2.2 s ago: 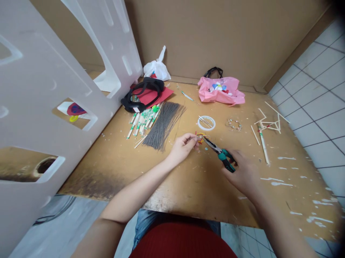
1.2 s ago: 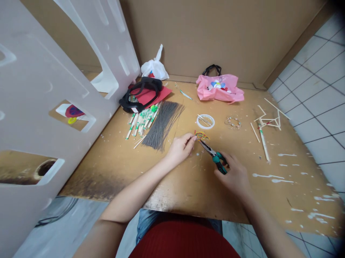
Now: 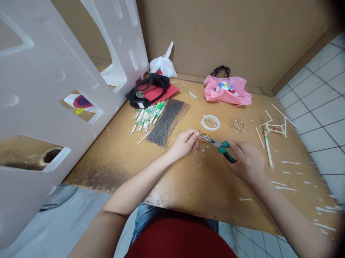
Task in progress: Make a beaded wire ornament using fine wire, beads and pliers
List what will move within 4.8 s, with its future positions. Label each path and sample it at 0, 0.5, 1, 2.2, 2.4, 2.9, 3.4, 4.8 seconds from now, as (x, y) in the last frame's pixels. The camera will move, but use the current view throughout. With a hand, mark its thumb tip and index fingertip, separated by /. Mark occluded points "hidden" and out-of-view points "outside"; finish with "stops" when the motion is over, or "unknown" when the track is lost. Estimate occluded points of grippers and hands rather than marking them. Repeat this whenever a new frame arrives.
green-handled needle-nose pliers: (222, 147) (223, 148) (223, 148) (225, 151) (227, 152) (221, 154) stops
beaded wire loop: (202, 142) (203, 142) (202, 142) (203, 141) (203, 140) (198, 141) (205, 143) (207, 126)
left hand: (200, 133)/(199, 140) (202, 134)/(199, 142) (201, 135)/(199, 142) (200, 135)/(200, 141) (200, 135)/(200, 141) (196, 128)/(199, 134) (200, 128)/(202, 134) (208, 116)/(204, 119)
right hand: (225, 152)/(226, 142) (228, 153)/(227, 140) (227, 154)/(228, 141) (231, 158)/(232, 145) (232, 161)/(233, 147) (221, 159)/(224, 150) (221, 144)/(216, 140) (214, 124)/(215, 122)

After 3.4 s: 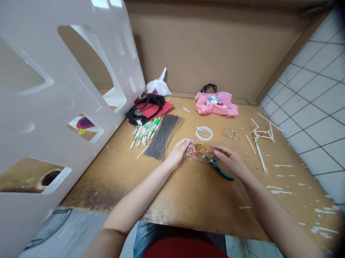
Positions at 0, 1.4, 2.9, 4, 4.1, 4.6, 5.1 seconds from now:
beaded wire loop: (198, 152) (198, 137) (201, 138) (202, 142) (203, 138) stops
left hand: (192, 139)/(195, 144) (198, 129)/(194, 131) (198, 131)/(195, 124) (197, 127)/(195, 130) (199, 129)/(196, 133) (201, 133)/(197, 135) (198, 130)/(195, 132)
right hand: (213, 152)/(209, 149) (204, 135)/(205, 133) (209, 131)/(206, 131) (206, 131)/(202, 130) (210, 128)/(205, 127) (206, 133)/(202, 131) (207, 130)/(204, 132)

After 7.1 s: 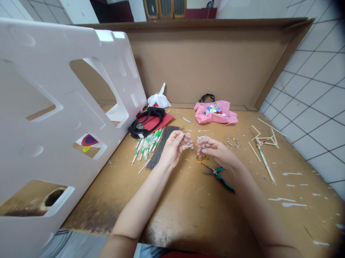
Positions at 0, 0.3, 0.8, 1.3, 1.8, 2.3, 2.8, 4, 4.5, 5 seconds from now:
beaded wire loop: (195, 141) (195, 140) (195, 151) (195, 151) (197, 154) (193, 149) (199, 152) (203, 158) (203, 152) (204, 152)
left hand: (186, 134)/(183, 136) (185, 134)/(183, 136) (196, 145)/(195, 143) (190, 137)/(190, 139) (195, 142)/(197, 146) (190, 137)/(193, 141) (199, 150)/(201, 145) (198, 147)/(196, 144) (197, 146)/(195, 147) (198, 147)/(198, 148)
right hand: (201, 150)/(198, 145) (206, 145)/(203, 141) (200, 151)/(198, 154) (203, 145)/(199, 149) (205, 164)/(195, 147) (206, 159)/(198, 140) (204, 151)/(203, 147) (206, 148)/(208, 146) (211, 144)/(213, 142) (211, 144)/(212, 142)

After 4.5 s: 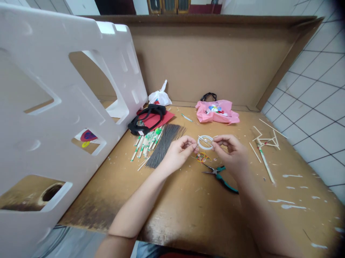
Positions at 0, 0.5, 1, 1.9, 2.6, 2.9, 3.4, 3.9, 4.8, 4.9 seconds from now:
beaded wire loop: (204, 151) (206, 151) (205, 155) (200, 153) (204, 142) (203, 143) (202, 140) (196, 146) (183, 180) (183, 180)
left hand: (198, 145)/(197, 146) (200, 146)/(199, 147) (201, 149)/(198, 152) (199, 144)/(198, 148) (200, 149)/(198, 141) (200, 149)/(200, 146) (197, 144)/(198, 141) (193, 138)/(194, 142) (169, 159)/(172, 158) (171, 161)/(175, 160)
right hand: (213, 144)/(215, 142) (213, 144)/(214, 142) (212, 146)/(213, 147) (207, 147)/(207, 148) (211, 143)/(210, 141) (210, 144)/(208, 141) (213, 141)/(210, 135) (206, 149)/(203, 143) (205, 148)/(203, 144) (207, 146)/(205, 143)

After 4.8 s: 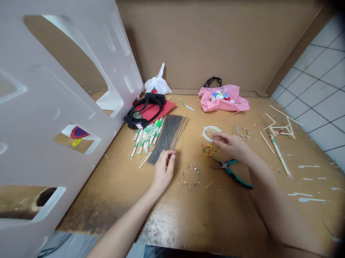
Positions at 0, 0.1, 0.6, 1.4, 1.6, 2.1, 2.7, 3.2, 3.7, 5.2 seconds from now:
short piece of fine wire: hidden hidden hidden hidden hidden (212, 135) (203, 149) (204, 149) (206, 138) (205, 135)
left hand: (174, 156)/(177, 154) (176, 157)/(180, 156) (174, 159)/(176, 157) (172, 154)/(175, 153) (174, 143)/(176, 141) (193, 136)/(197, 138) (197, 147)/(199, 151) (200, 152)/(201, 155) (206, 136)/(204, 138) (207, 139)/(203, 141)
right hand: (215, 141)/(211, 137) (217, 139)/(213, 135) (226, 135)/(222, 133) (213, 137)/(213, 137) (212, 138)/(212, 139) (213, 138)/(211, 139) (208, 149)/(205, 152) (208, 152)/(206, 156) (207, 139)/(208, 140) (223, 151)/(219, 149)

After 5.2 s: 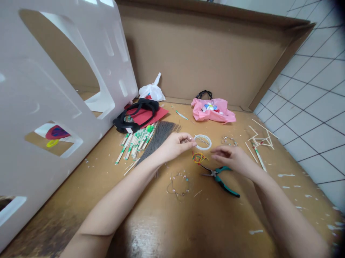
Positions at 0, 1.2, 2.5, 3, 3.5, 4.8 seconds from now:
green-handled needle-nose pliers: (217, 176) (233, 155) (229, 156) (234, 153) (240, 151) (224, 154)
short piece of fine wire: (196, 140) (201, 153) (200, 153) (200, 147) (199, 143) (196, 151)
left hand: (198, 145)/(194, 146) (201, 150)/(196, 153) (202, 149)/(198, 151) (200, 149)/(198, 150) (198, 144)/(193, 148) (198, 147)/(192, 150)
right hand: (212, 157)/(209, 155) (237, 159)/(236, 147) (235, 159)/(232, 150) unknown

